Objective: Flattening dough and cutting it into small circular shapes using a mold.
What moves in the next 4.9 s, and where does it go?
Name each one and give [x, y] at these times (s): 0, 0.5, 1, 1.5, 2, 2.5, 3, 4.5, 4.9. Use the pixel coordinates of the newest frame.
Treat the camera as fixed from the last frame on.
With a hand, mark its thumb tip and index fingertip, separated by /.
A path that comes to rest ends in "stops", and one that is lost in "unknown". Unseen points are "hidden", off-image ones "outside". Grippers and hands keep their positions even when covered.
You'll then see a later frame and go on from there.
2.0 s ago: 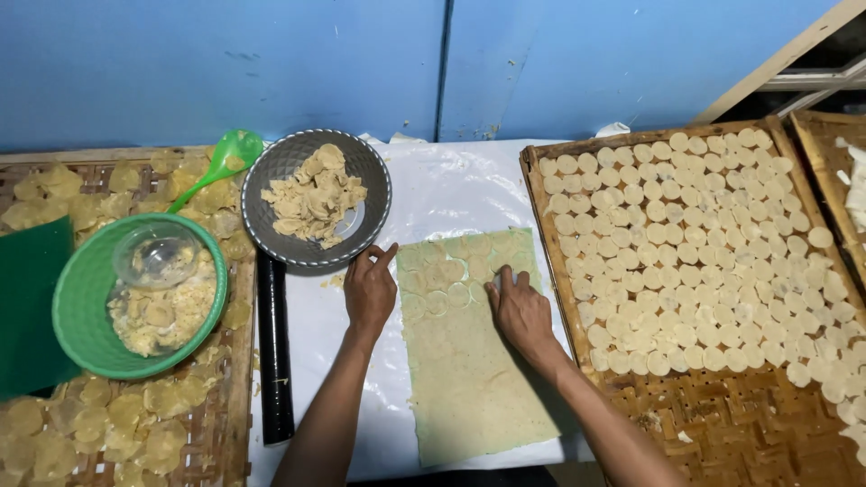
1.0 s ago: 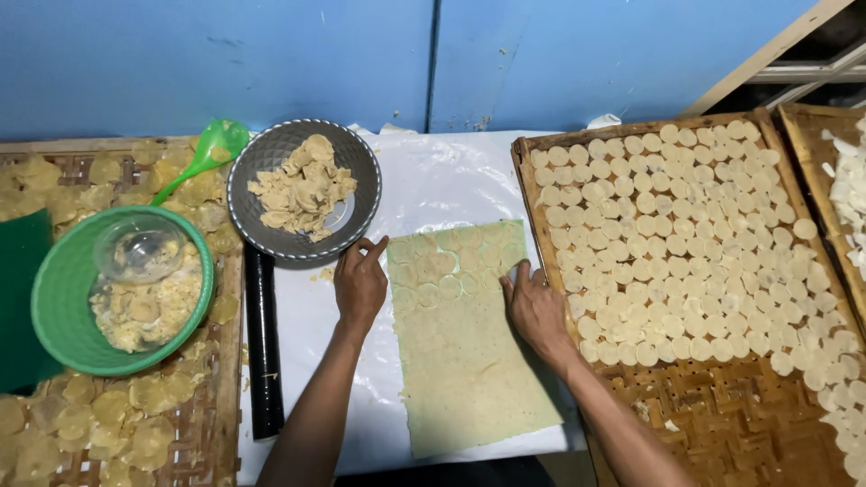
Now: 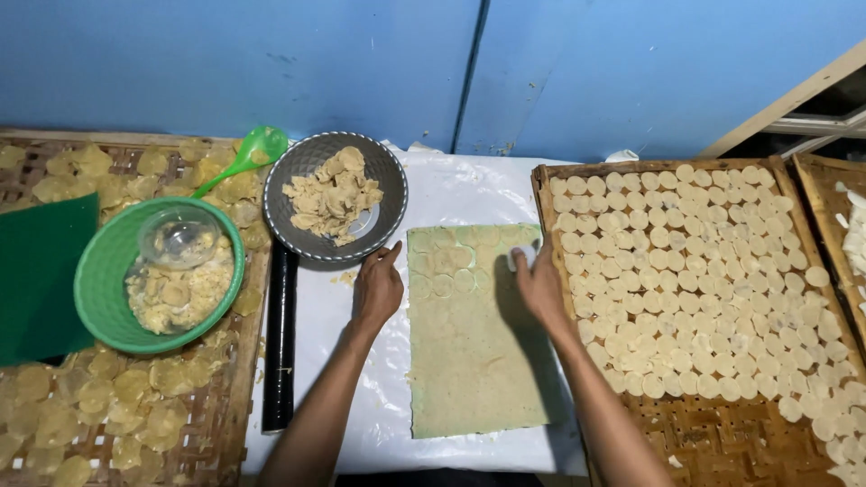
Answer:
small white round mold: [522, 257] [423, 292] [416, 290] [448, 295] [439, 292] [441, 292] [468, 293] [474, 289] [498, 299]
right hand: [515, 248]/[536, 243] [414, 302]/[432, 283] [408, 299]/[430, 285] [438, 303]/[458, 285] [426, 296]/[452, 292] [429, 296]/[453, 290] [458, 298]/[477, 285] [464, 292]/[487, 285] [491, 302]/[509, 288]

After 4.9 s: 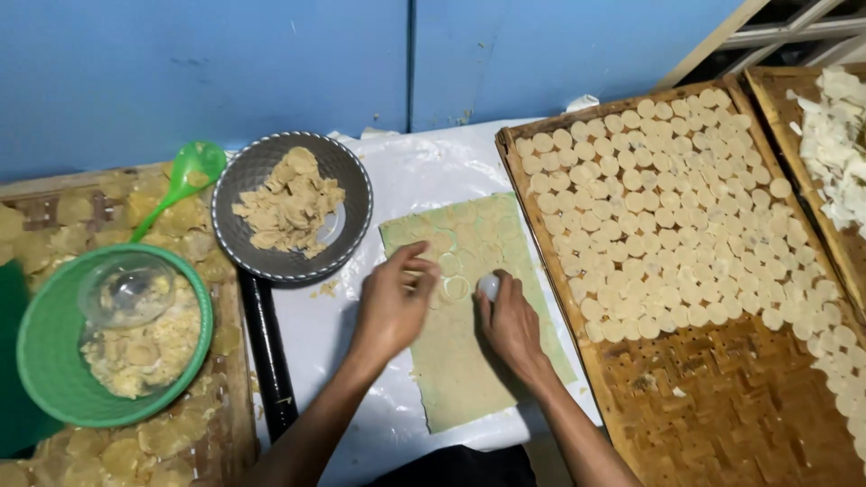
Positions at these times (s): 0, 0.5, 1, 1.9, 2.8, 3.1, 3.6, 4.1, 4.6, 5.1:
small white round mold: [489, 285] [477, 274] [473, 278] [498, 272] [525, 271] [524, 268] [437, 318] [415, 314] [438, 309] [441, 312]
left hand: [436, 281]/[431, 253] [366, 270]/[364, 280] stops
right hand: [482, 291]/[497, 272] [467, 279]/[486, 267] [469, 281]/[485, 271] [488, 278]/[506, 265] [515, 275]/[534, 267] [513, 273]/[532, 267] [430, 329]/[442, 303] [408, 325]/[428, 305] [427, 318]/[439, 297] [429, 320]/[447, 304]

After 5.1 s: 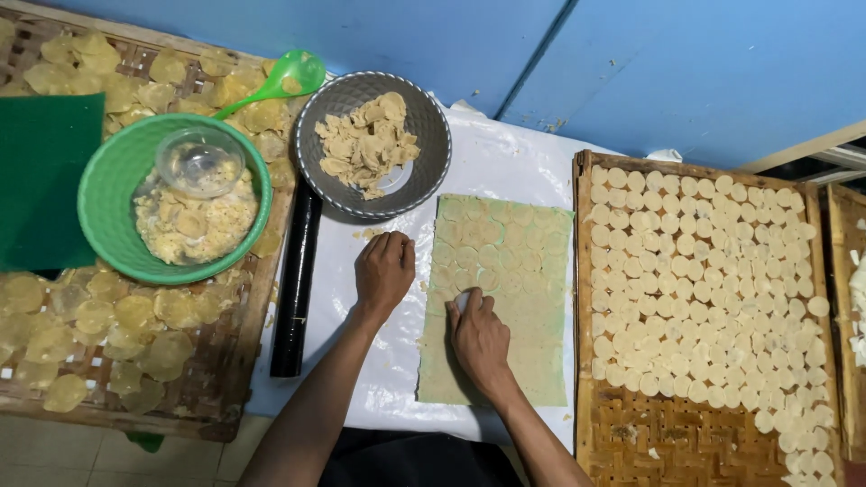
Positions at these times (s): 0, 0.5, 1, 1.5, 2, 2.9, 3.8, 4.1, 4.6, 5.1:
small white round mold: [463, 300] [470, 310] [460, 304] [493, 318] [486, 302] [519, 315] [515, 305] [534, 317] [530, 299] [523, 296]
left hand: [409, 241]/[407, 248] [408, 240]/[406, 248] [409, 240]/[407, 247] [408, 240]/[407, 248] [409, 241]/[408, 248] [411, 242]/[408, 248] [406, 240]/[407, 240] [427, 210]/[427, 213] [420, 207]/[417, 221] [423, 208]/[420, 217]
right hand: [450, 304]/[470, 295] [455, 310]/[477, 297] [446, 310]/[468, 297] [486, 323]/[500, 305] [474, 301]/[498, 299] [510, 320]/[526, 305] [510, 306]/[520, 298] [530, 316]/[538, 311] [522, 302]/[536, 286] [512, 300]/[528, 291]

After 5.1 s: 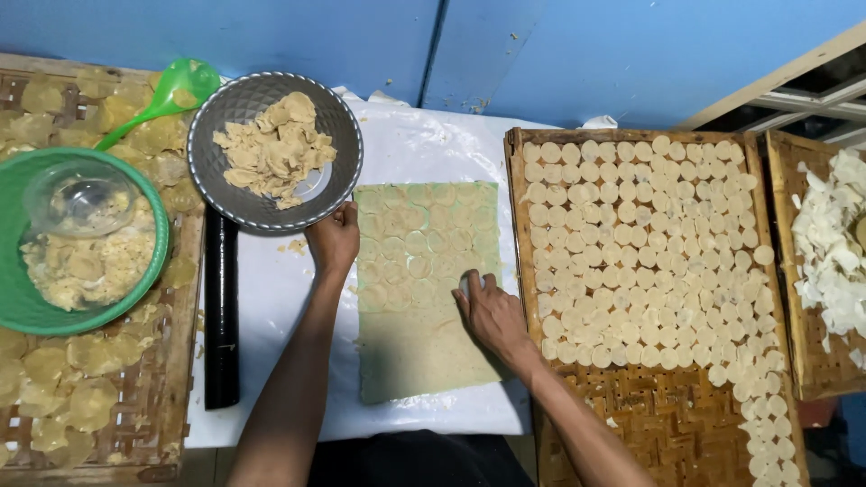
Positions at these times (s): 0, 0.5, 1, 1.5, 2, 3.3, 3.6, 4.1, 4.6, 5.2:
small white round mold: [465, 285] [502, 302] [490, 291] [471, 304] [375, 324] [406, 325] [399, 310] [399, 317] [425, 316] [425, 312]
left hand: [353, 209]/[351, 219] [354, 209]/[355, 221] [355, 210]/[355, 220] [353, 206]/[353, 226] [360, 208]/[361, 220] [370, 202]/[373, 210] [371, 202]/[375, 209] stops
right hand: [454, 292]/[471, 279] [492, 307]/[509, 292] [480, 291]/[500, 284] [461, 311]/[479, 289] [361, 333]/[385, 313] [392, 332]/[415, 309] [382, 316]/[411, 303] [390, 322]/[409, 307] [412, 320]/[435, 307] [417, 319]/[438, 306]

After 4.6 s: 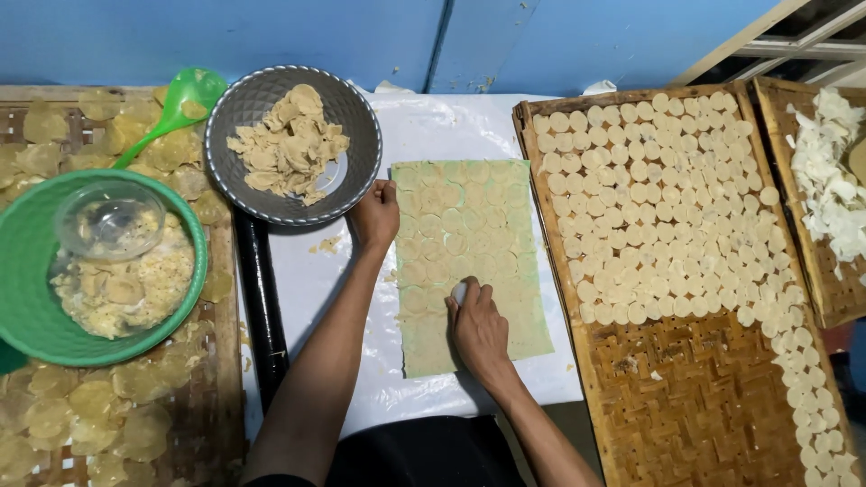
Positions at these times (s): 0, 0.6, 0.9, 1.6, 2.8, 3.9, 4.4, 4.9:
small white round mold: [460, 292] [458, 289] [493, 293] [486, 282] [500, 278] [523, 277] [512, 283] [409, 315]
right hand: [448, 297]/[468, 282] [453, 296]/[469, 281] [487, 298]/[500, 279] [476, 286]/[496, 274] [492, 278]/[510, 266] [515, 280]/[534, 270] [502, 291]/[518, 272] [399, 325]/[418, 303]

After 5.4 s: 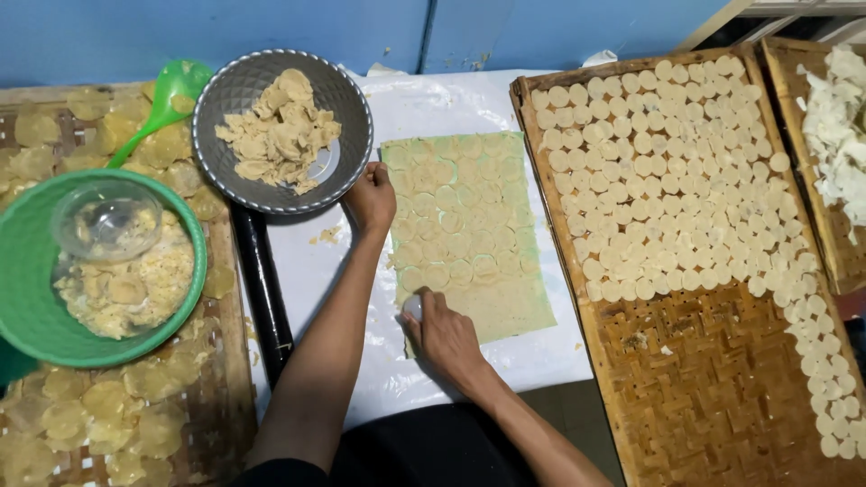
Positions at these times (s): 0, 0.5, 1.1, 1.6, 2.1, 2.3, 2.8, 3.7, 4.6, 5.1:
small white round mold: [413, 307] [464, 346] [474, 274] [439, 261] [438, 267] [464, 269] [456, 261] [488, 258] [474, 253] [518, 261]
green board with flattened dough: [464, 239] [473, 235] [467, 201] stops
left hand: [381, 170]/[387, 175] [402, 169]/[402, 166] [390, 196]/[394, 186] [387, 202]/[389, 194] [391, 210]/[388, 193] [394, 212]/[387, 194] [386, 212]/[378, 197] stops
right hand: [406, 319]/[425, 298] [458, 348]/[468, 340] [464, 282]/[480, 261] [426, 266]/[451, 251] [430, 274]/[444, 256] [458, 276]/[466, 258] [448, 271]/[464, 251] [481, 265]/[494, 246] [463, 259]/[480, 247] [509, 263]/[524, 246]

